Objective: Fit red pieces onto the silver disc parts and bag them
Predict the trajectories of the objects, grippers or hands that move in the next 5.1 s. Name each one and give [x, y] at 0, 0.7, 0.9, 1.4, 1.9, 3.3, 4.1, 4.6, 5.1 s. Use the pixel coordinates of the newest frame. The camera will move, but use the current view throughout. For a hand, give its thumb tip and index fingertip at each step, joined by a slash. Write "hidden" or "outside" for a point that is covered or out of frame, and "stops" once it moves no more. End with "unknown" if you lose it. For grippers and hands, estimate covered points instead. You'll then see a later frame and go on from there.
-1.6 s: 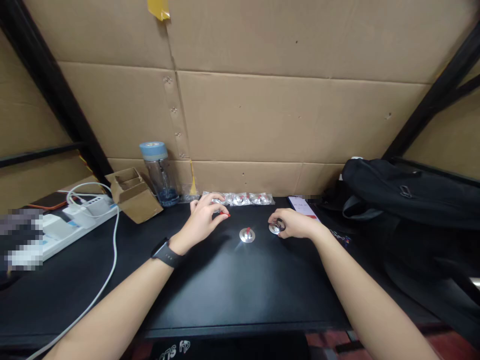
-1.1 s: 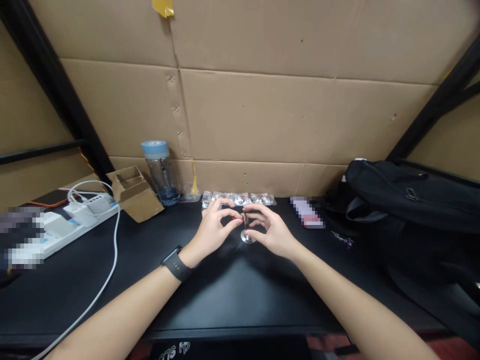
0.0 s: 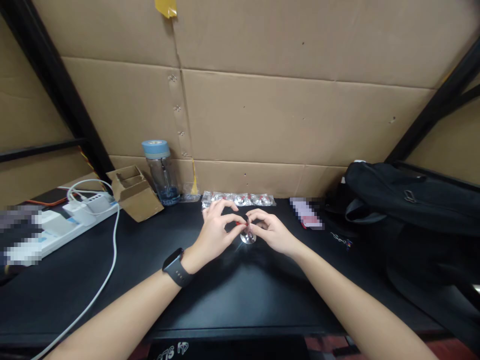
small silver disc: [248, 226] [244, 240] [238, 241] [233, 239] [237, 226] [242, 230] [238, 229] [241, 227] [247, 221]
small silver disc: [248, 237] [248, 237] [248, 237] [248, 236] [248, 225] [244, 230] [239, 229] [242, 227] [249, 221]
red ribbon loop: [246, 225] [246, 236] [238, 237] [232, 237] hidden [237, 223] [234, 230] [235, 228] [242, 221]
red ribbon loop: hidden hidden hidden hidden hidden [247, 231] [245, 229] [247, 227] [255, 221]
small clear plastic bag: [191, 198] [191, 198] [191, 198] [191, 198] [191, 198] [191, 198] [191, 198] [192, 195] [191, 188]
left hand: [243, 225]/[245, 226] [246, 237]/[245, 239] [238, 237]/[238, 238] [234, 233]/[234, 237] [234, 222]/[234, 224] [239, 222]/[239, 224] [235, 229]/[235, 230] [204, 206]/[206, 205] [191, 202]/[193, 195]
right hand: [248, 226]/[247, 229] [250, 231]/[249, 232] [252, 234]/[245, 227] [253, 232]/[250, 235] [253, 221]/[251, 225] [246, 224]/[249, 217] [237, 239]/[236, 222] [241, 237]/[237, 222] [248, 229]/[244, 214]

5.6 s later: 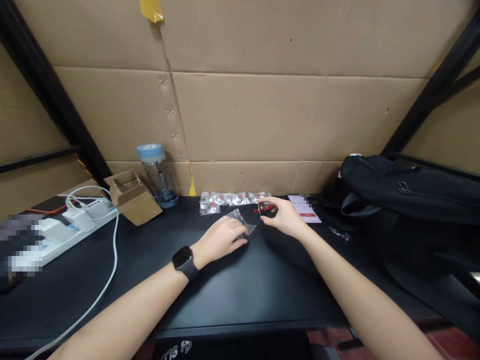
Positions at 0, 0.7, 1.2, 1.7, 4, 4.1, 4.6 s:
small silver disc: [262, 209] [264, 234] [259, 233] [254, 233] [241, 225] stops
small silver disc: [263, 209] [264, 234] [260, 233] [254, 233] [241, 225] stops
red ribbon loop: [256, 211] [263, 230] [259, 230] [258, 231] hidden hidden hidden
small clear plastic bag: [241, 222] [243, 227] [242, 226] [242, 226] [241, 229] [248, 235] [242, 222]
left hand: [247, 240]/[250, 238] [244, 252]/[254, 244] [246, 257]/[254, 245] [245, 258]/[254, 246] unknown
right hand: [263, 218]/[257, 204] [266, 242]/[261, 238] [258, 240]/[256, 236] [255, 243]/[255, 234] [254, 233]/[252, 233] [254, 232]/[252, 233] [255, 228]/[254, 228]

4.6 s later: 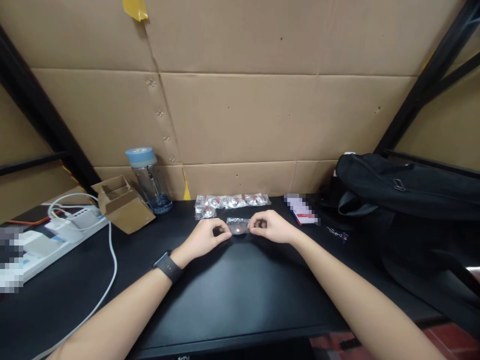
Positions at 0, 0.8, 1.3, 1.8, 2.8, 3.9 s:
small silver disc: [239, 228] [238, 231] [237, 226] [237, 230] [237, 233] [223, 213]
small silver disc: [239, 228] [238, 231] [237, 226] [237, 230] [237, 233] [223, 213]
small clear plastic bag: [238, 226] [238, 230] [237, 226] [236, 229] [237, 232] [222, 213]
left hand: [232, 233]/[229, 235] [232, 231]/[235, 230] [231, 229]/[232, 226] [230, 229]/[229, 219] [233, 239]/[242, 230] [235, 251]/[239, 231]
right hand: [251, 231]/[251, 232] [246, 235]/[237, 229] [242, 227]/[237, 220] [244, 230]/[239, 216] [242, 234]/[241, 226] [252, 246]/[249, 223]

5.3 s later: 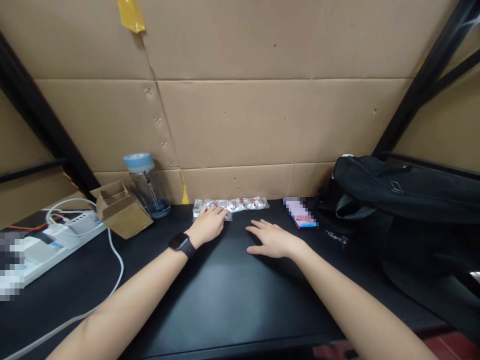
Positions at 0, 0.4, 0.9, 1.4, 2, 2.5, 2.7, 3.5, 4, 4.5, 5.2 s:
small silver disc: hidden hidden hidden [234, 234] [238, 239] [237, 242] [235, 238] [230, 245] stops
small clear plastic bag: [225, 215] [229, 217] [233, 226] [233, 241] [237, 244] [234, 238] [232, 233] [220, 213] [186, 213] [177, 215] [177, 215]
left hand: [222, 221]/[229, 214] [225, 220]/[232, 217] [231, 224]/[233, 225] [231, 227]/[235, 234] [232, 235]/[233, 227] [229, 225]/[230, 226] [227, 220]/[229, 220] [212, 214]/[209, 205] [182, 217]/[180, 214] [213, 224]/[214, 222] [232, 245]/[234, 239]
right hand: [248, 252]/[247, 228] [248, 252]/[247, 229] [250, 248]/[247, 229] [241, 232]/[240, 231] [243, 229]/[243, 233] [243, 223]/[244, 227] [243, 222]/[242, 224] [241, 229]/[240, 217] [240, 250]/[234, 238] [238, 250]/[234, 243] [240, 247]/[235, 234]

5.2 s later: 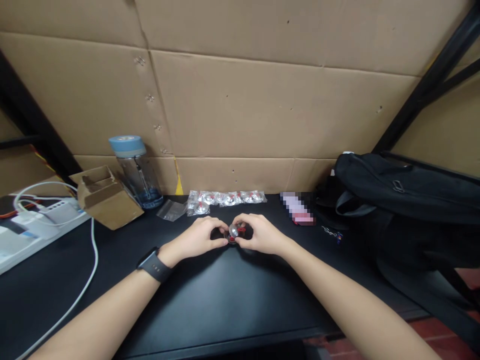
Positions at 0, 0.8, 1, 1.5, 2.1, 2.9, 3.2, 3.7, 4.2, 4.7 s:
small silver disc: [235, 230] [237, 226] [248, 227] [256, 228] [248, 234] [234, 225] [244, 224] [255, 227] [255, 227] [257, 220]
small silver disc: [230, 238] [230, 237] [230, 237] [234, 235] [229, 244] [233, 225] [243, 225] [253, 228] [254, 228] [256, 221]
red ribbon loop: [241, 229] [222, 228] hidden hidden hidden hidden hidden [197, 230] [207, 245] [205, 248]
red ribbon loop: [232, 242] [231, 240] [231, 240] [231, 240] [226, 250] [239, 226] [207, 221] [198, 230] [207, 246] [206, 250]
left hand: [229, 239]/[231, 232] [221, 225]/[220, 230] [204, 228]/[201, 230] [233, 239]/[240, 241] [228, 238]/[230, 244] [232, 225]/[231, 227] [204, 223]/[203, 226] [195, 231]/[196, 229] [204, 246]/[204, 244] [200, 216]/[207, 205]
right hand: [237, 241]/[233, 228] [237, 239]/[232, 221] [250, 235]/[243, 222] [259, 234]/[255, 230] [242, 238]/[237, 233] [233, 238]/[230, 217] [248, 233]/[243, 223] [259, 234]/[254, 226] [260, 234]/[251, 229] [260, 225]/[255, 223]

